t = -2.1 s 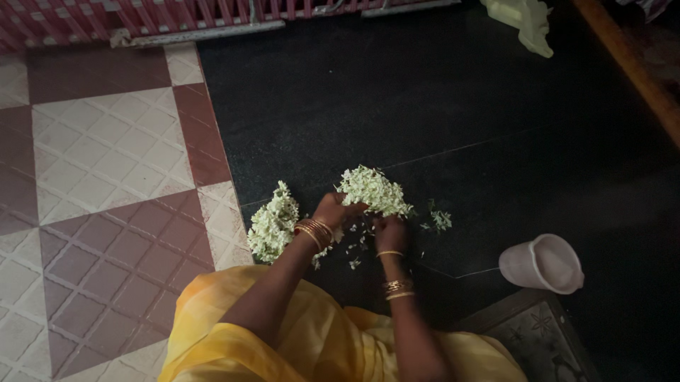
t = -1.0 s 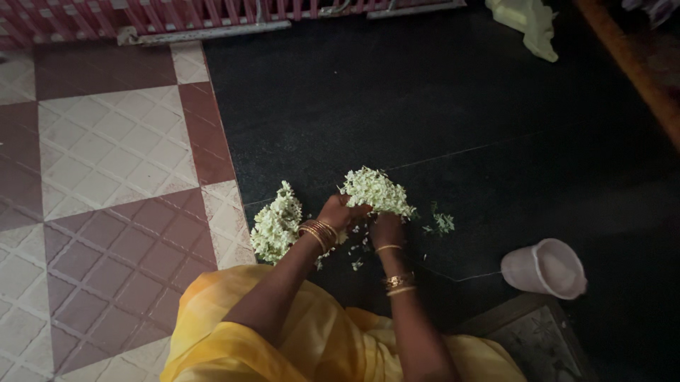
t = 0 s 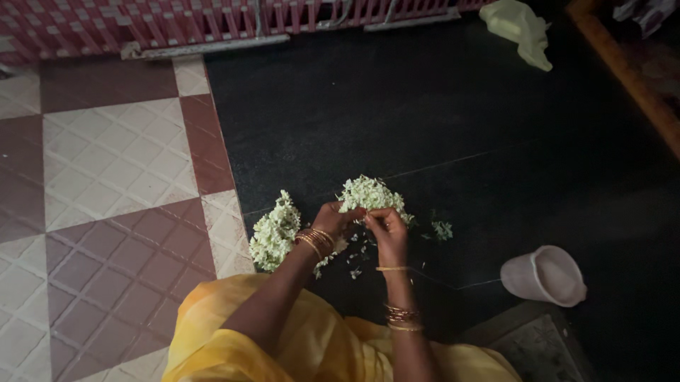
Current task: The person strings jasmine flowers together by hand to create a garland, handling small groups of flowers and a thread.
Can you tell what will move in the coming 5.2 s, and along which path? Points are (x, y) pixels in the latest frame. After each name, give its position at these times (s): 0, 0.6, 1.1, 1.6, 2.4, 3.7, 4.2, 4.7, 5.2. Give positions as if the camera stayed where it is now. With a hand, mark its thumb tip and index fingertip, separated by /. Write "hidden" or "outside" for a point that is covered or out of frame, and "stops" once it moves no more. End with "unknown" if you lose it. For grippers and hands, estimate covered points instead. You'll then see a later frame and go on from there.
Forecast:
thin white thread: (460, 288) (461, 290) (462, 287) (455, 272) (458, 254) (465, 275) (424, 265) (455, 269) (458, 270)
left hand: (365, 210)/(362, 217) (367, 211)/(363, 214) (370, 217)/(367, 214) (373, 221)/(374, 224) (377, 224)/(384, 224) (374, 220)/(377, 226) (374, 233)/(370, 239) (368, 219)/(362, 226) (367, 214)/(365, 219)
right hand: (367, 218)/(370, 215) (375, 219)/(373, 212) (391, 224)/(384, 228) (381, 214)/(377, 215) (413, 206)/(379, 203) (404, 227)/(391, 232) (430, 251)/(432, 239) (367, 230)/(369, 222) (391, 233)/(389, 229)

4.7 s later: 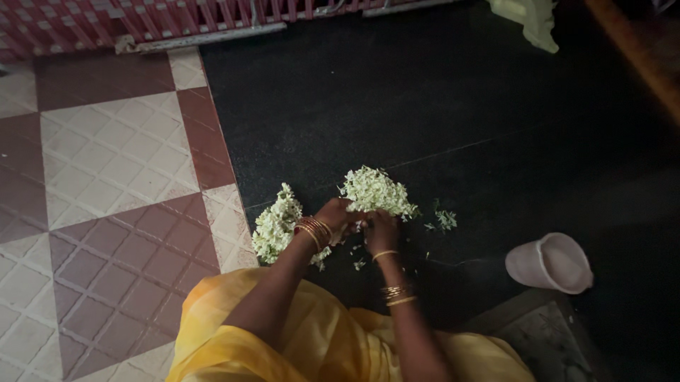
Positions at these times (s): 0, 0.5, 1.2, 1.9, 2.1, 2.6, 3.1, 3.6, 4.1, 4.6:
right hand: (368, 223)/(370, 215) (393, 225)/(391, 221) (391, 221)/(391, 218) (389, 222)/(390, 222) (390, 224)/(388, 223) (385, 219)/(388, 220) (394, 217)/(398, 216) (387, 222)/(390, 218) (397, 219)/(399, 219) (383, 227)/(382, 227)

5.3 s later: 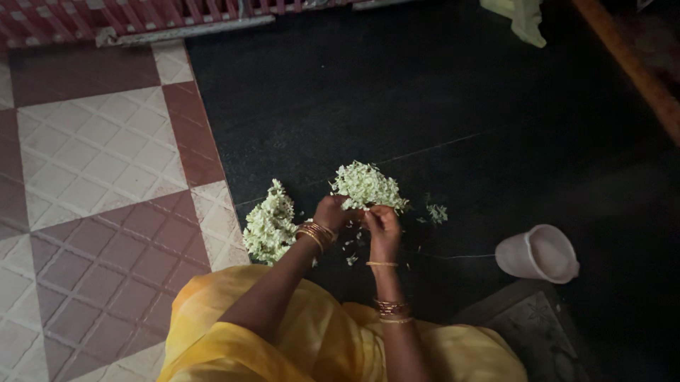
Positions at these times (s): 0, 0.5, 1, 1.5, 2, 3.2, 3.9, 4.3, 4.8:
right hand: (367, 213)/(370, 209) (375, 209)/(374, 207) (363, 212)/(363, 209) (374, 211)/(376, 208) (380, 208)/(384, 208) (368, 207)/(372, 207) (356, 206)/(367, 203) (360, 210)/(368, 210) (354, 206)/(366, 208)

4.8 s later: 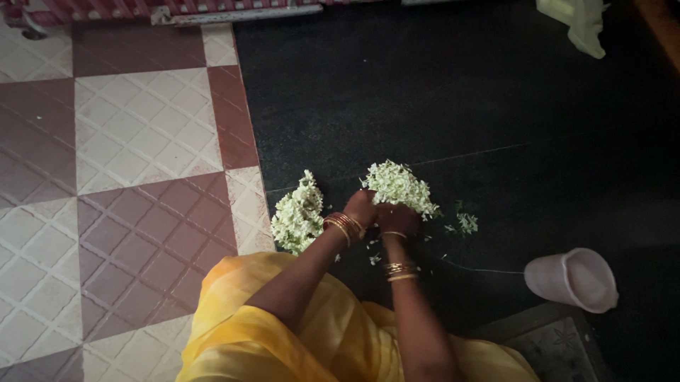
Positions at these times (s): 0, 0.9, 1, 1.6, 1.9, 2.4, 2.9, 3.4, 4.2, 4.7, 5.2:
thin white thread: (477, 270) (481, 269) (481, 268) (485, 270) (485, 267) (481, 255) (484, 258) (483, 259) (494, 262) (500, 270) (478, 271)
left hand: (388, 205)/(383, 205) (394, 200)/(393, 204) (397, 200)/(394, 203) (392, 193)/(392, 198) (393, 195)/(389, 199) (396, 204)/(395, 206) (398, 205)/(400, 211) (402, 207)/(403, 197) (397, 204)/(400, 208) (385, 193)/(375, 192) (376, 204)/(367, 207)
right hand: (381, 206)/(392, 209) (399, 206)/(402, 201) (399, 206)/(401, 201) (394, 216)/(390, 215) (391, 218)/(385, 223) (408, 207)/(402, 209) (435, 185)/(403, 195) (458, 207)/(412, 198) (426, 212)/(414, 228) (444, 237)/(443, 229) (382, 207)/(387, 209)

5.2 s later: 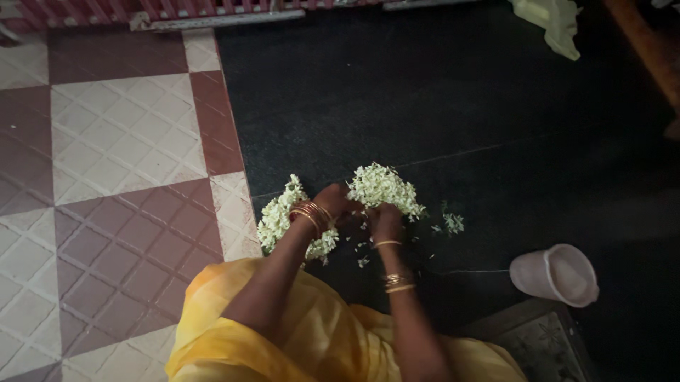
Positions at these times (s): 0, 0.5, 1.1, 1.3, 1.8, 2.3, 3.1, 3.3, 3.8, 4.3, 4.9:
left hand: (361, 207)/(352, 210) (358, 200)/(353, 200) (364, 201)/(354, 195) (362, 204)/(356, 206) (365, 202)/(355, 204) (358, 194)/(357, 196) (364, 195)/(357, 188) (364, 195)/(356, 187) (365, 196)/(360, 194) stops
right hand: (369, 210)/(374, 212) (367, 175)/(367, 160) (376, 190)/(375, 196) (365, 214)/(374, 213) (383, 210)/(383, 210) stops

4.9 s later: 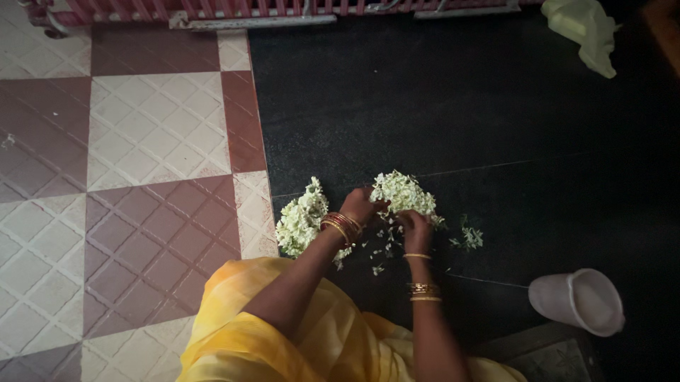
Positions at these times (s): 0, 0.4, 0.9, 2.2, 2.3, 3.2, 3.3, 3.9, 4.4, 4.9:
right hand: (400, 218)/(401, 213) (396, 222)/(396, 220) (403, 214)/(404, 216) (399, 210)/(399, 206) (396, 208)/(396, 204) (406, 213)/(402, 207) (398, 219)/(393, 213) (403, 216)/(401, 213) (398, 213)/(396, 211) (393, 205)/(400, 191)

